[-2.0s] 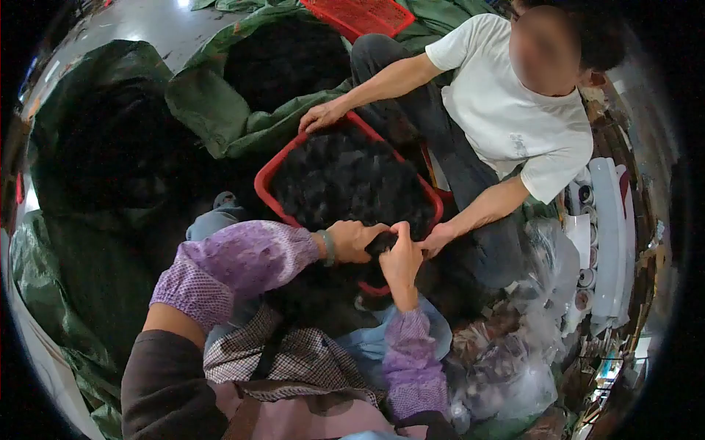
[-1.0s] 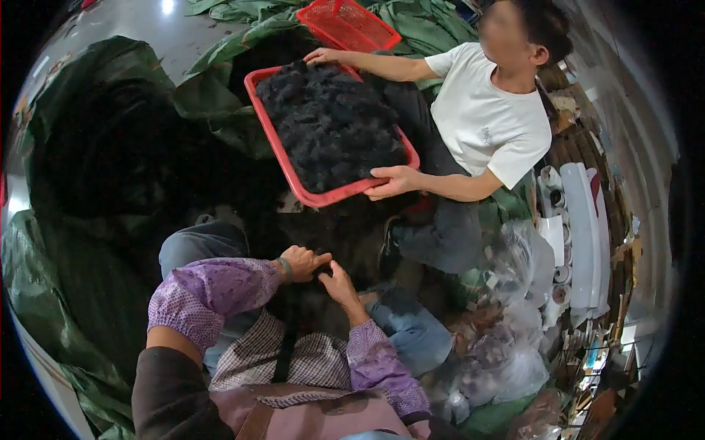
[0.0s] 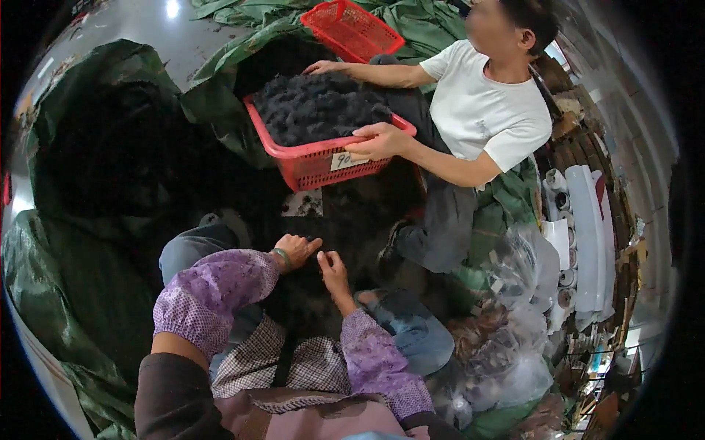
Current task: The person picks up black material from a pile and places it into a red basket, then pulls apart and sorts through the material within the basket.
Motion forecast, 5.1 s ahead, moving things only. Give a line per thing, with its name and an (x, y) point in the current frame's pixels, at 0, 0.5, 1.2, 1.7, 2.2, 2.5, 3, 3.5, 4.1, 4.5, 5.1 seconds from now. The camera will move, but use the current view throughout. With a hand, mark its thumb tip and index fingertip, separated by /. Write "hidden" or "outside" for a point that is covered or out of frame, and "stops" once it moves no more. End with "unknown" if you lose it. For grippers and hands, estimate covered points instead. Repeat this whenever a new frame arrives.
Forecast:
small clump of black fibrous material: (316, 260) (314, 280) (322, 290) (319, 295) (324, 299) (324, 303) (315, 304) (315, 308) (321, 285) (325, 280) (316, 289)
left hand: (307, 253)/(315, 242) (308, 282)/(317, 260) (328, 269)/(336, 257) (329, 274)/(330, 266) (330, 295)/(333, 281) (329, 301)/(335, 289) (330, 303)/(341, 296) (330, 303)/(341, 298) (323, 274)/(324, 267) (315, 277)/(319, 267) (316, 288)/(317, 280)
right hand: (320, 254)/(322, 256) (313, 268)/(311, 265) (323, 285)/(318, 278) (330, 280)/(317, 280) (327, 293)/(324, 280) (330, 290)/(324, 285) (363, 104)/(360, 95) (343, 90)/(336, 82) (341, 87)/(333, 79) (334, 267)/(335, 264) (361, 39)/(352, 31)

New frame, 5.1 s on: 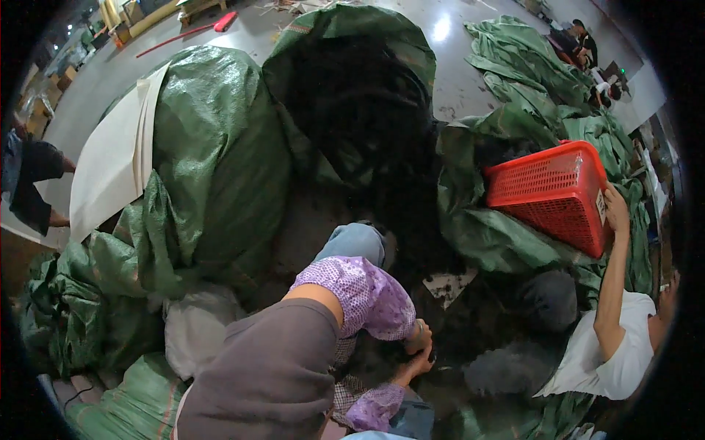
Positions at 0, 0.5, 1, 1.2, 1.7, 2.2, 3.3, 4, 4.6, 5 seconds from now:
small clump of black fibrous material: (412, 354) hidden hidden hidden (428, 351) (407, 345) (375, 354) (414, 349) (415, 346) (407, 338)
left hand: (410, 353)/(417, 349) (426, 345)/(426, 340) (431, 344)/(432, 340) (431, 346)/(435, 343) (431, 332)/(439, 325) (401, 350)/(405, 344) (415, 360)/(417, 360) (430, 338)/(427, 331) (425, 340)/(419, 334) (418, 329)/(408, 322)
right hand: (608, 190)/(605, 178) (586, 266)/(586, 256) (440, 331)/(439, 326) (444, 334)/(442, 337) (436, 369)/(436, 370) (416, 344)/(413, 342) (408, 350)/(399, 348) (420, 350)/(418, 342) (406, 347)/(416, 345) (404, 349)/(413, 347)

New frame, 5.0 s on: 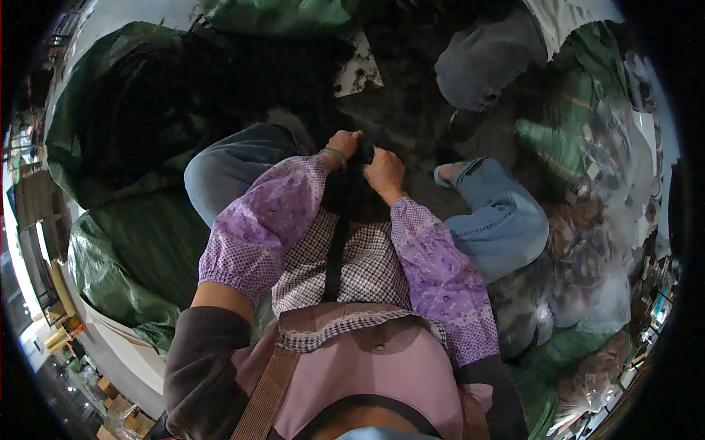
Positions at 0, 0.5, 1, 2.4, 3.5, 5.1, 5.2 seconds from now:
small clump of black fibrous material: (363, 152) (384, 140) (384, 143) (393, 127) (401, 115) (402, 125) (400, 125)
left hand: (362, 136)/(352, 141) (382, 136)/(383, 134) (380, 150)/(377, 136) (369, 110)/(362, 101) (396, 91)/(402, 103) (404, 109)/(399, 102) (401, 108)/(396, 102)
right hand: (368, 163)/(374, 152) (381, 149)/(385, 142) (384, 147)/(388, 147) (441, 108)/(429, 108) (418, 105)/(416, 93) (396, 129)/(405, 125) (394, 127)/(405, 123)

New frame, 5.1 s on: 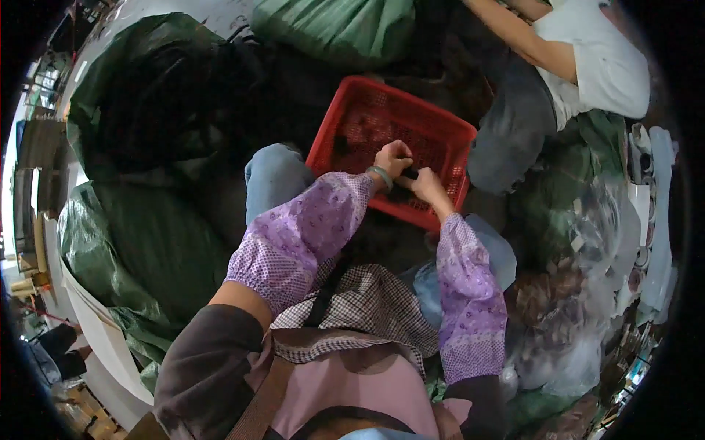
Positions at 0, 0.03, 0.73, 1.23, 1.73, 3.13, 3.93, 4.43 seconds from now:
small clump of black fibrous material: (405, 178) (404, 177) (384, 186) (384, 186) (384, 186) (384, 186) hidden hidden
large piece of black fibrous fabric: hidden hidden hidden hidden hidden (302, 96) (321, 101) (338, 120)
left hand: (411, 163)/(408, 157) (408, 162)/(405, 156) (383, 125)/(372, 124) (311, 132)/(313, 130) (307, 132)/(311, 145) (290, 108)/(296, 121) (302, 104)/(308, 113) (339, 138)/(346, 138)
right hand: (400, 181)/(409, 179) (399, 179)/(409, 177) (416, 176)/(434, 165) (407, 233)/(412, 218) (408, 249)/(413, 238) (401, 248)/(405, 233) (378, 158)/(374, 162) (389, 170)/(380, 179)

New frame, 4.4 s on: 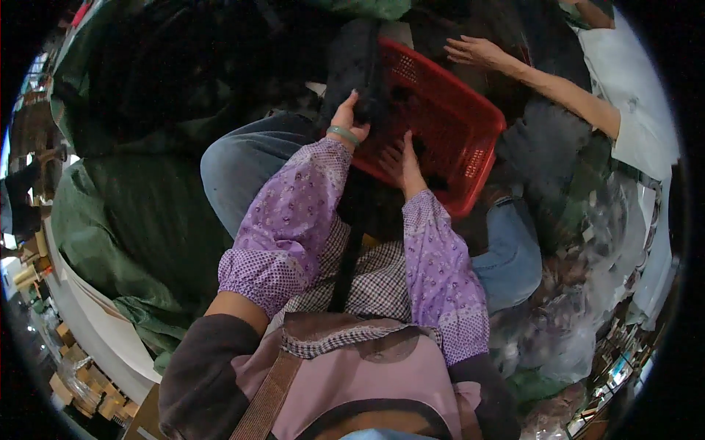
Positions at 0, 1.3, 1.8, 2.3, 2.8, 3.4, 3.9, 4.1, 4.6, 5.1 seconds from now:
large piece of black fibrous fabric: (356, 71) (406, 142) (400, 125) (415, 134) (417, 136) (413, 143) (431, 126) (441, 125) (428, 126) (440, 121)
left hand: (357, 91)/(364, 92) (372, 179)/(389, 171) (385, 158)/(391, 145) (398, 165)/(398, 157) (402, 171)/(404, 163) (384, 136)/(382, 124) (402, 147)/(398, 132) (409, 145)/(407, 138) (359, 113)/(361, 107) (403, 150)/(417, 132)
right hand: (411, 131)/(397, 139) (405, 165)/(399, 158) (408, 152)/(406, 149) (412, 167)/(427, 154) (414, 164)/(418, 141) (432, 160)/(436, 144) (411, 183)/(417, 162) (414, 166)/(418, 153) (423, 161)/(426, 155) (443, 151)/(456, 142)

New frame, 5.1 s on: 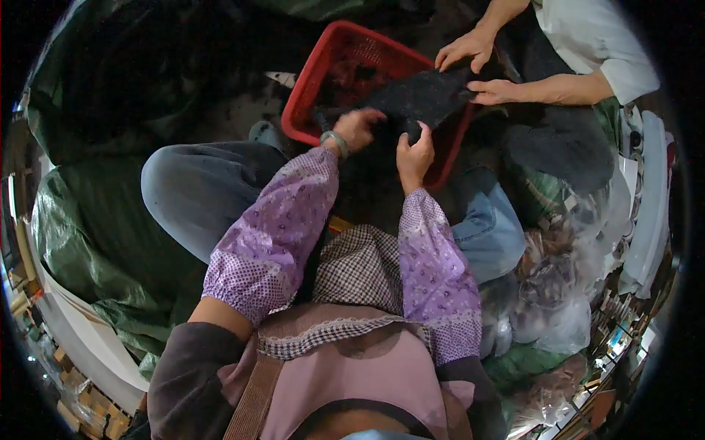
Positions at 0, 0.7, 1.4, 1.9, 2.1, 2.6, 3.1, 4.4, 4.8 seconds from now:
large piece of black fibrous fabric: (403, 104) (396, 103) (387, 86) (398, 86) (389, 93) (383, 99) (383, 102) (375, 109) (402, 110)
left hand: (369, 136)/(381, 117) (380, 97)/(388, 83) (367, 109)/(374, 99) (372, 109)/(379, 102) (366, 117)/(376, 112) (360, 128)/(357, 119) (353, 124)/(356, 118) (337, 110)/(336, 90) (342, 117)/(344, 106)
right hand: (409, 133)/(421, 124) (413, 97)/(424, 89) (401, 100)/(410, 103) (402, 103)/(409, 99) (392, 126)/(396, 109) (382, 134)/(380, 120) (377, 115)/(384, 105) (418, 139)/(423, 137) (409, 148)/(420, 142)

